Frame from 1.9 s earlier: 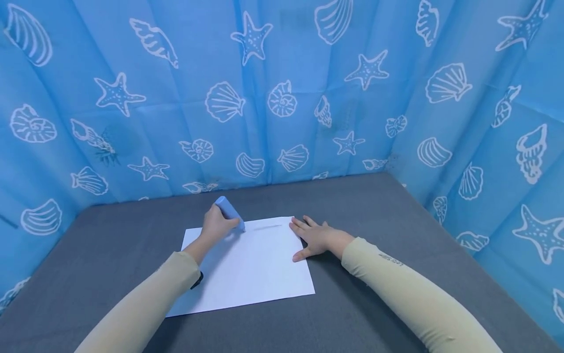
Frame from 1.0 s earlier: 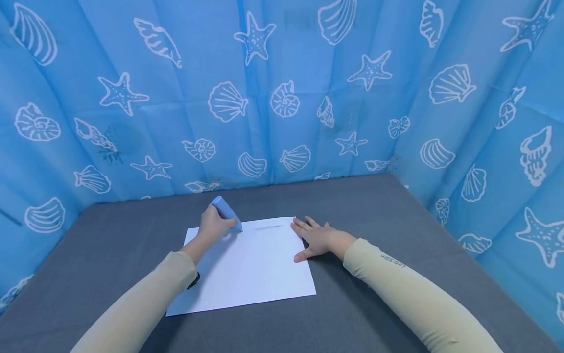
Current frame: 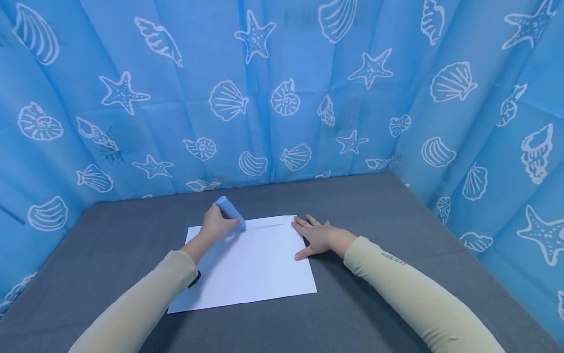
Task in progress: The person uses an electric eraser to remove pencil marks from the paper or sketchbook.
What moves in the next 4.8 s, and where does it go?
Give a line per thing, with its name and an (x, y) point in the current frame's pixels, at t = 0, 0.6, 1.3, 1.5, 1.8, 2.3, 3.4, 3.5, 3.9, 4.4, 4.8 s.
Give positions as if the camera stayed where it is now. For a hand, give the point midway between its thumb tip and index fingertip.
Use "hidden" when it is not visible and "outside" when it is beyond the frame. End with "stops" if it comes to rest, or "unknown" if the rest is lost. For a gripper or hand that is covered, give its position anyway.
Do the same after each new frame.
blue electric eraser: (231, 213) (233, 214) (235, 211) (234, 213) (237, 214) (237, 214) (234, 209) (235, 211) (236, 208) (242, 208) (235, 210)
left hand: (237, 214) (239, 215) (241, 213) (241, 216) (243, 215) (244, 215) (240, 211) (240, 211) (243, 211) (249, 208) (241, 210)

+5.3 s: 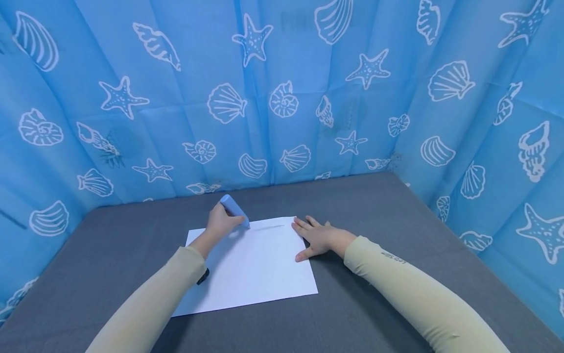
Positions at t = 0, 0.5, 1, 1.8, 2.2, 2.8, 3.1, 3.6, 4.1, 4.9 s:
blue electric eraser: (235, 211) (244, 211) (242, 212) (250, 210) (235, 213) (244, 212) (239, 213) (238, 214) (247, 211) (245, 214)
left hand: (242, 212) (251, 212) (249, 212) (256, 212) (242, 215) (252, 214) (247, 215) (245, 215) (254, 214) (252, 214)

